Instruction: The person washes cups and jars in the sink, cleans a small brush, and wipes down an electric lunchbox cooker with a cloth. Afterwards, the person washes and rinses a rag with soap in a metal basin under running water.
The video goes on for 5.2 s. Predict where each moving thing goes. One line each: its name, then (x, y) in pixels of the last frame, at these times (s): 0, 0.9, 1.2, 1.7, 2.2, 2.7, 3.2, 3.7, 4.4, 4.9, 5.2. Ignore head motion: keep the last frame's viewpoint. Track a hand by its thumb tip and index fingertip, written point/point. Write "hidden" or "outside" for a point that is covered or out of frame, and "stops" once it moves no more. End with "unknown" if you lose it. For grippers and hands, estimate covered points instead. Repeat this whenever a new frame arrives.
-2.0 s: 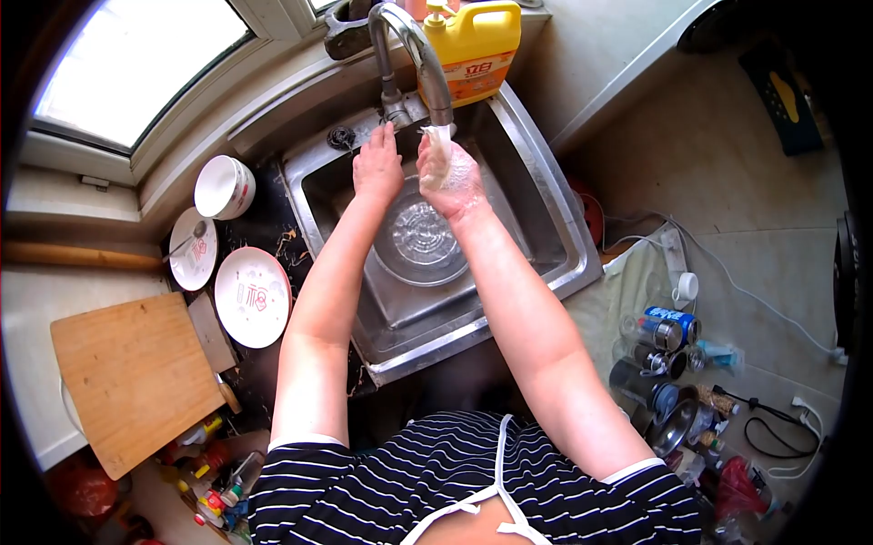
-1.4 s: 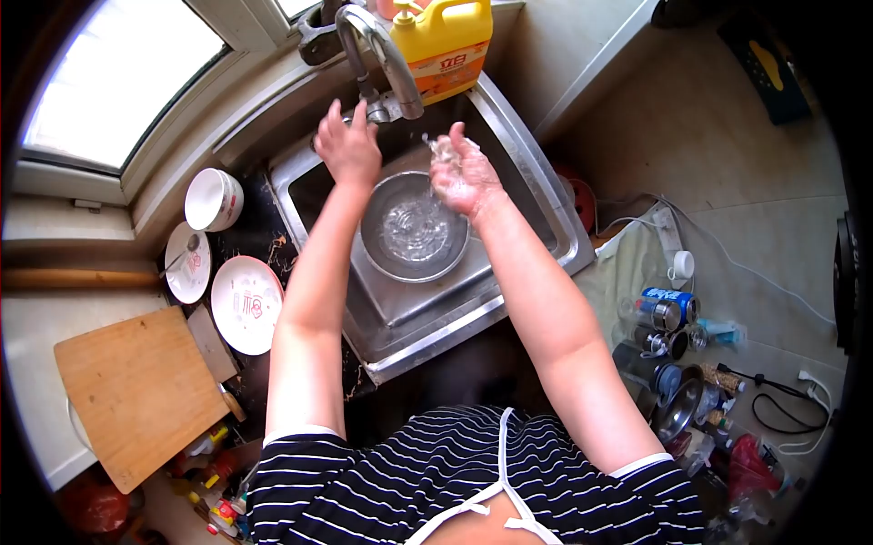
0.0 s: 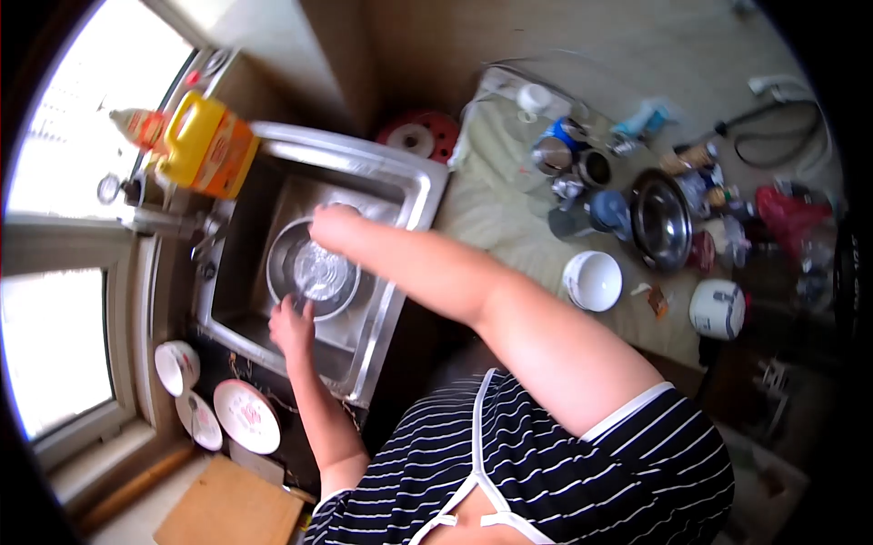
small whitish rag: (266, 228) (246, 286) (265, 307) (285, 281) (303, 282) (355, 338) (225, 436) (119, 311) (174, 166) (180, 165) (262, 199)
left hand: (299, 290)/(300, 283) (257, 279)/(239, 270) (276, 298)/(258, 291) (291, 274)/(294, 280) (305, 273)/(311, 279) (295, 317)/(340, 287) (270, 353)/(284, 343) (191, 315)/(190, 305) (142, 171)/(146, 167) (141, 168)/(147, 163) (149, 253)/(148, 250)
right hand: (304, 254)/(292, 246) (632, 349)/(627, 340) (684, 343)/(680, 340) (675, 336)/(673, 333) (499, 319)/(495, 312) (359, 361)/(310, 309) (239, 459)/(201, 418) (125, 323)/(107, 301) (169, 146)/(167, 153) (175, 150)/(176, 151) (245, 194)/(242, 190)

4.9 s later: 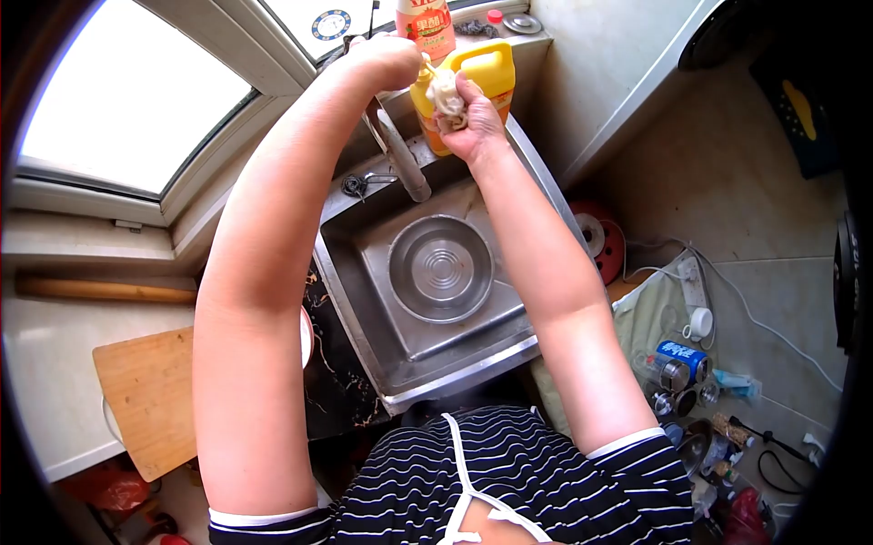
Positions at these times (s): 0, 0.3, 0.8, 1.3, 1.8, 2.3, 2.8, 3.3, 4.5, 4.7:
small whitish rag: (446, 98) (486, 208) (410, 292) hidden hidden hidden hidden (417, 277) (416, 279) (413, 284)
left hand: (412, 60)/(416, 58) (364, 168)/(362, 161) (397, 268)/(423, 257) (400, 273)/(426, 261) (386, 267)/(414, 255) (399, 269)/(421, 257) (388, 267)/(410, 254) (390, 270)/(407, 261) (388, 269)/(406, 267) (413, 264)/(421, 270)
right hand: (459, 83)/(452, 79) (477, 189)/(475, 180) (411, 304)/(408, 272) (397, 282)/(398, 249) (401, 300)/(397, 269) (393, 277)/(394, 246) (389, 285)/(394, 255) (421, 278)/(423, 263) (422, 264)/(428, 264) (396, 286)/(403, 284)

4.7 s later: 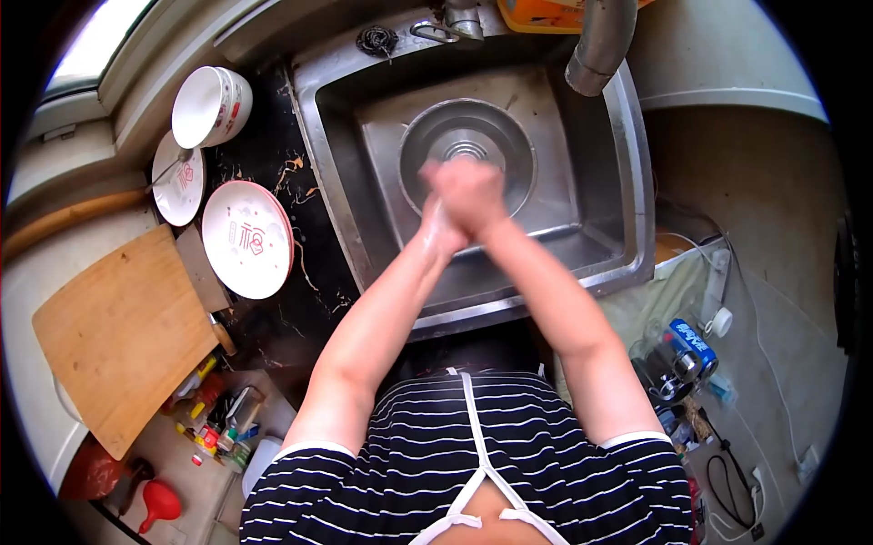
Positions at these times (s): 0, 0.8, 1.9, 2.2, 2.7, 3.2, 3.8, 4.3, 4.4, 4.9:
small whitish rag: (447, 191) (446, 158) (434, 173) (439, 163) (443, 171) (439, 161) (449, 180) (452, 178) (448, 176) (478, 168)
left hand: (451, 163)/(463, 174) (415, 150)/(424, 156) (447, 161)/(454, 172) (419, 155)/(427, 160) (445, 151)/(455, 153) (417, 155)/(427, 162) (444, 141)/(462, 152) (418, 156)/(432, 161) (427, 158)/(443, 164) (487, 178)/(483, 157)
right hand: (422, 190)/(432, 187) (470, 145)/(470, 138) (428, 178)/(437, 189) (462, 165)/(463, 150) (428, 170)/(431, 166) (462, 166)/(460, 157) (440, 162)/(445, 162) (463, 175)/(460, 164) (452, 182)/(447, 162) (495, 148)/(472, 144)

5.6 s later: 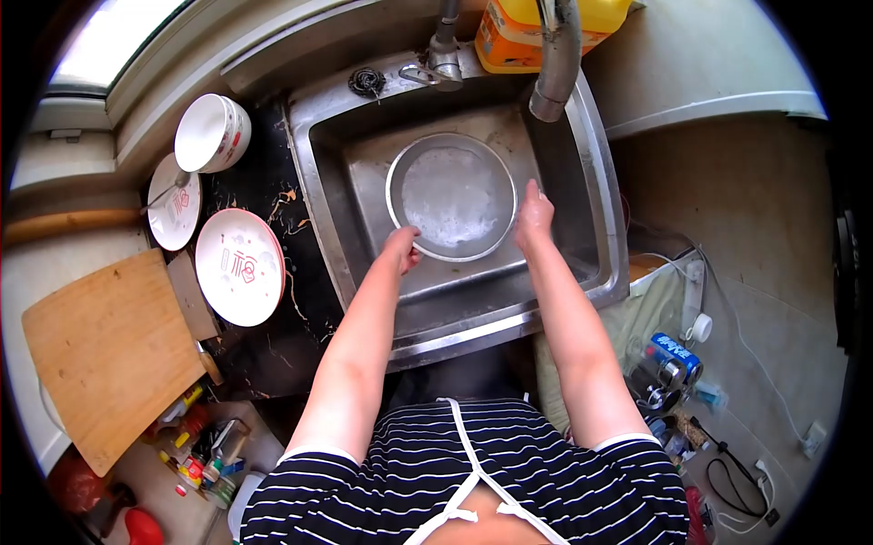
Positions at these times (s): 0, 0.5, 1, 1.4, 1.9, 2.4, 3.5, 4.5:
small whitish rag: (532, 198) (549, 203) (416, 91) (483, 180) (484, 203) (527, 213) (478, 191) (470, 199)
round metal basin: (452, 196) (446, 171) (446, 201) (484, 210) (488, 216) (476, 222) (445, 194) (466, 197)
chrome faucet lever: (420, 75) (420, 75) (420, 78) (438, 87) stops
left hand: (418, 233)/(415, 237) (388, 208)/(369, 176) (408, 240)/(412, 241) (442, 249)/(442, 249) (444, 253)/(444, 254) (431, 262)/(432, 260) (401, 227)/(397, 217) (455, 161)/(484, 159)
right hand: (530, 181)/(520, 190) (548, 182)/(547, 185) (424, 96)/(401, 72) (483, 160)/(476, 160) (483, 166)/(487, 187) (517, 192)/(517, 184) (493, 170)/(475, 172) (466, 190)/(459, 188)

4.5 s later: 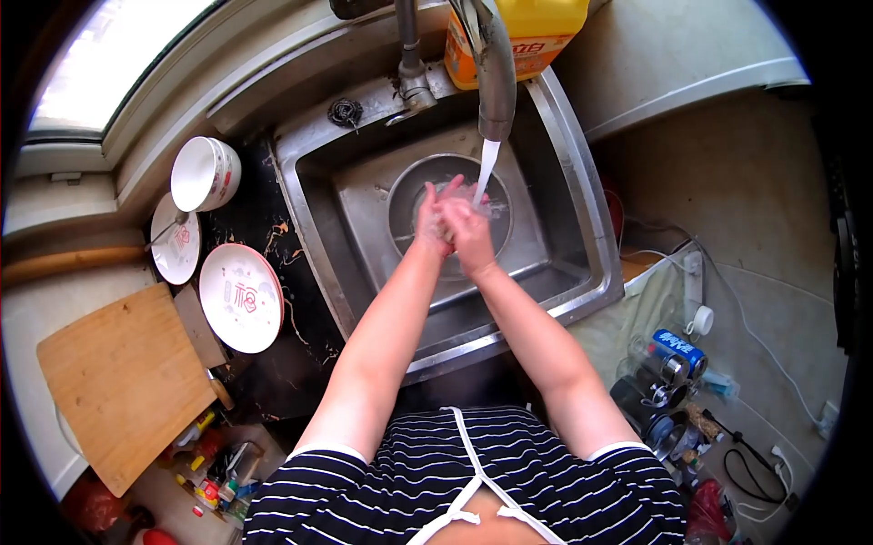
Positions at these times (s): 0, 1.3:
small whitish rag: (452, 218) (466, 208)
left hand: (435, 181)/(464, 177) (423, 145)/(429, 143)
right hand: (445, 210)/(439, 208) (477, 185)/(464, 183)

